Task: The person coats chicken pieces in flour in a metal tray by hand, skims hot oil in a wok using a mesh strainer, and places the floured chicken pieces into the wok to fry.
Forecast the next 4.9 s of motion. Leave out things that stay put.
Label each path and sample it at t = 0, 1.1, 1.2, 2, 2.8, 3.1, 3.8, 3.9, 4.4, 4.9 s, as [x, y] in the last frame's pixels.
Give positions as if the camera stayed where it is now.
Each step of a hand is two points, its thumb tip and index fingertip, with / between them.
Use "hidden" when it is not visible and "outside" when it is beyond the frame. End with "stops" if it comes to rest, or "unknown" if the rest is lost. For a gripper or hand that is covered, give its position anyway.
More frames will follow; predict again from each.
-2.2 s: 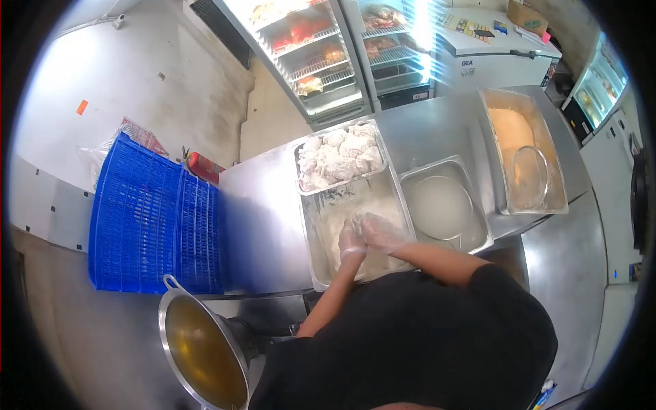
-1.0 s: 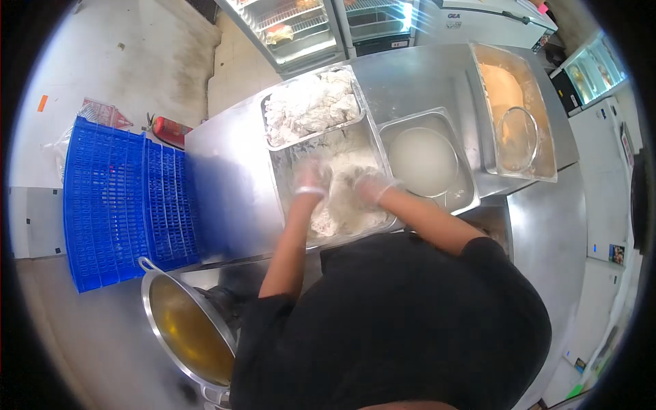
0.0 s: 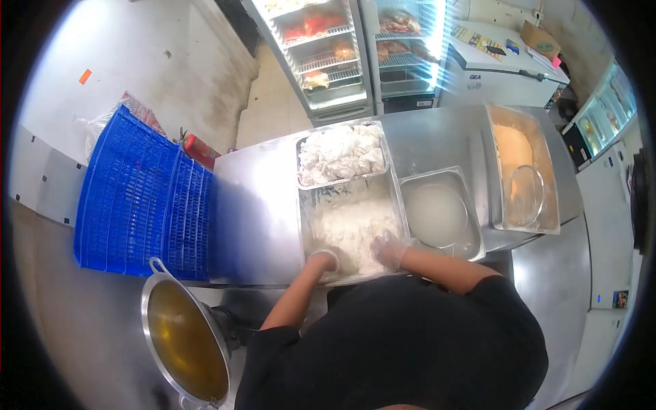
flour-coated chicken piece: hidden hidden [337, 233] [340, 241] [327, 234] [329, 237] [340, 233] [341, 232] [336, 225] [306, 331]
flour-coated chicken piece: hidden hidden [364, 234] [359, 228] [357, 208] [357, 208] [352, 212] [352, 210] [358, 221] [318, 278]
left hand: [336, 265]/[338, 261] [345, 248]/[328, 242] [342, 241]/[323, 238] [346, 240]/[336, 237] [326, 235]/[313, 231] [328, 238]/[318, 235] [345, 247]/[340, 245] [344, 239]/[337, 236] [341, 221]/[339, 224] [335, 218]/[335, 214]
right hand: [379, 255]/[379, 251] [363, 242]/[374, 237] [364, 234]/[370, 231] [358, 229]/[359, 222] [364, 253]/[373, 238] [372, 257]/[376, 256] [350, 219]/[347, 207] [350, 214]/[351, 206] [344, 235]/[347, 230] [350, 230]/[352, 225]

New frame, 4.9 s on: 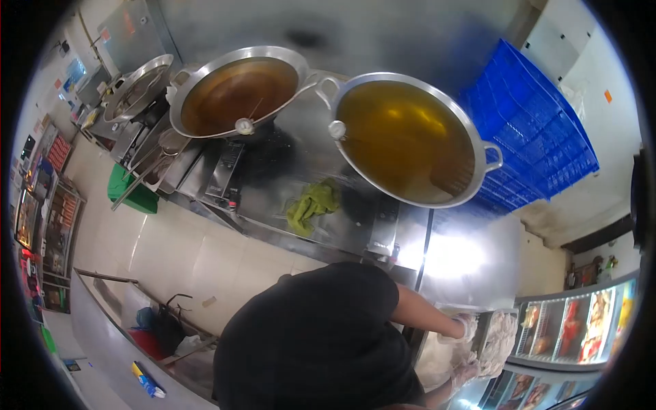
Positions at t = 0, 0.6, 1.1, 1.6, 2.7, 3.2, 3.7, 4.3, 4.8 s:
small fine-mesh skimmer with wire handle: [172, 141] [172, 141] [172, 141] [172, 141] [172, 141] [172, 141] [176, 132] [197, 132] [151, 128]
flour-coated chicken piece: [405, 300] [287, 209] [288, 220] [418, 318] hidden hidden hidden hidden hidden
flour-coated chicken piece: [458, 338] [445, 289] [346, 231] [443, 375] [445, 343] hidden hidden hidden hidden
left hand: [464, 337]/[465, 337] [291, 212]/[292, 200] [291, 216]/[289, 208] [422, 317]/[427, 307] [391, 318]/[403, 313] [186, 285]/[188, 285] [170, 309]/[172, 309] [142, 264]/[144, 265] [130, 239]/[130, 239]
right hand: [465, 358]/[467, 360] [431, 277]/[447, 276] [350, 238]/[378, 236] [447, 373]/[446, 380] [445, 341]/[449, 332] [176, 229]/[182, 227] [121, 174]/[125, 170] [141, 170]/[141, 169] [112, 155]/[116, 158]

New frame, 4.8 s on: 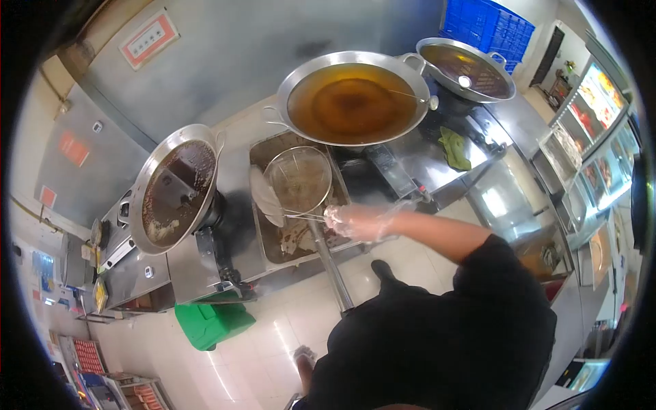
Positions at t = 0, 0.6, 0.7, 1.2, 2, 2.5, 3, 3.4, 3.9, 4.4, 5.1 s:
small fine-mesh skimmer with wire handle: [268, 197] [355, 95] [371, 101] [385, 108] [368, 92] [367, 109] [353, 98] [336, 90] [315, 85] [315, 84] [287, 132]
left hand: [311, 349]/[310, 350] [330, 338]/[329, 341] [332, 335]/[331, 339] [339, 332]/[338, 334] [340, 335]/[339, 335] [336, 335]/[337, 339] [339, 336]/[339, 342] [343, 341]/[342, 346] [343, 343]/[342, 349] [341, 348]/[340, 353] [320, 350]/[320, 355]
right hand: [333, 224]/[336, 225] [428, 89]/[438, 86] [431, 85]/[442, 82] [424, 87]/[428, 81] [408, 81]/[408, 79] [405, 96]/[411, 93] [385, 99]/[391, 102] [373, 91]/[380, 92] [358, 88]/[365, 92] [361, 89]/[368, 90] [349, 139]/[363, 135]

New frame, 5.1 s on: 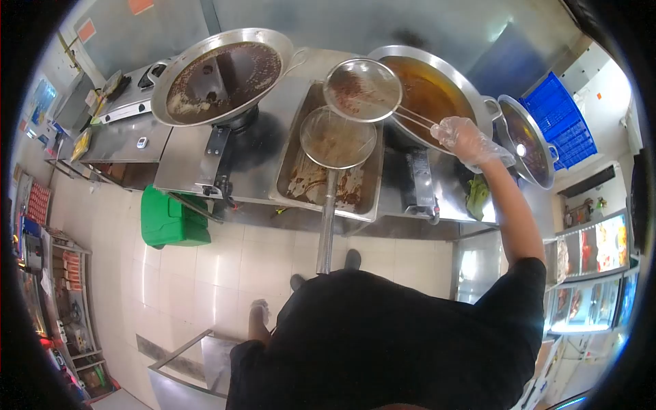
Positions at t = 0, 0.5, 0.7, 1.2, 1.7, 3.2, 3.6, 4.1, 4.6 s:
small fine-mesh skimmer with wire handle: [363, 90] [314, 147] [337, 156] [460, 85] [456, 97] [466, 123] [447, 129] [415, 121] [408, 88]
left hand: [266, 301]/[264, 306] [266, 301]/[265, 306] [272, 306]/[270, 311] [278, 292]/[277, 297] [280, 296]/[281, 300] [281, 302]/[279, 307] [279, 305]/[278, 308] [278, 305]/[276, 311] [283, 303]/[281, 308]
right hand: [437, 129]/[446, 134] [402, 177]/[400, 172] [408, 180]/[407, 176] [510, 132]/[510, 132] [493, 125]/[493, 126] [503, 135]/[504, 136] [492, 144]/[491, 142] [463, 129]/[460, 136] [459, 121]/[453, 125]

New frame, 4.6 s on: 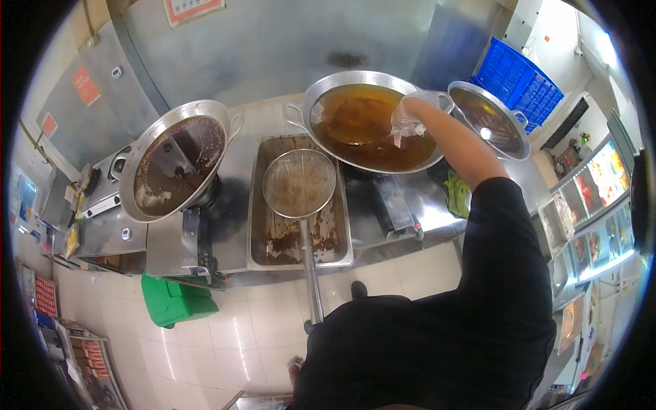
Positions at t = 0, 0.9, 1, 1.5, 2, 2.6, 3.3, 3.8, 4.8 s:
small fine-mesh skimmer with wire handle: [343, 123] [382, 113] [383, 112] [367, 105] [363, 125] [360, 156] [335, 116] [344, 108] [281, 219]
left hand: [296, 356]/[295, 360] [302, 355]/[301, 360] [302, 356]/[301, 360] [307, 360]/[306, 363] [303, 355]/[303, 357] [303, 360]/[304, 362] [294, 356]/[294, 358] [291, 363]/[291, 366] [271, 367]/[271, 371]
right hand: [405, 137]/[401, 143] [416, 110]/[418, 110] [417, 111]/[418, 108] [414, 107]/[415, 107] [420, 110]/[422, 111] [416, 145]/[424, 147] [385, 131]/[396, 138] [396, 133]/[400, 131] [357, 248]/[352, 240]

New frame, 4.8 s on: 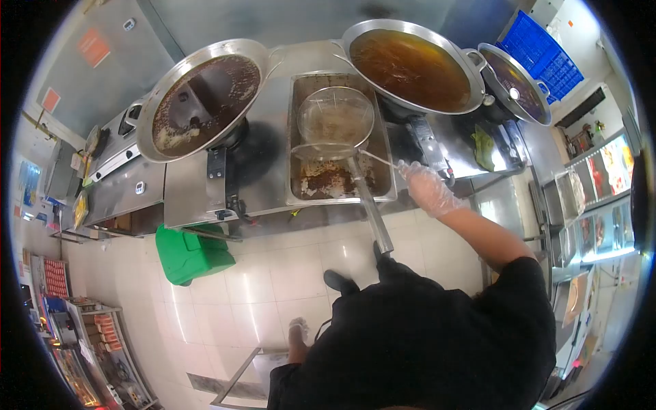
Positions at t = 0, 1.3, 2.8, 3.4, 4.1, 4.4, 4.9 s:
small fine-mesh skimmer with wire handle: [324, 152] [369, 127] [369, 127] hidden hidden hidden hidden
flour-coated chicken piece: hidden hidden [577, 177] [581, 183] [563, 193] [568, 191] [570, 184]
left hand: [299, 317]/[300, 321] [476, 211]/[469, 209] [518, 100]/[517, 97] [519, 97]/[514, 93] [542, 160]/[539, 157] [548, 163]/[546, 160] [493, 218]/[490, 219]
right hand: [414, 176]/[408, 169] [558, 216]/[557, 212] [567, 172]/[563, 173] [577, 188]/[575, 186] [563, 197]/[561, 199] [565, 190]/[562, 194] [567, 188]/[566, 188]

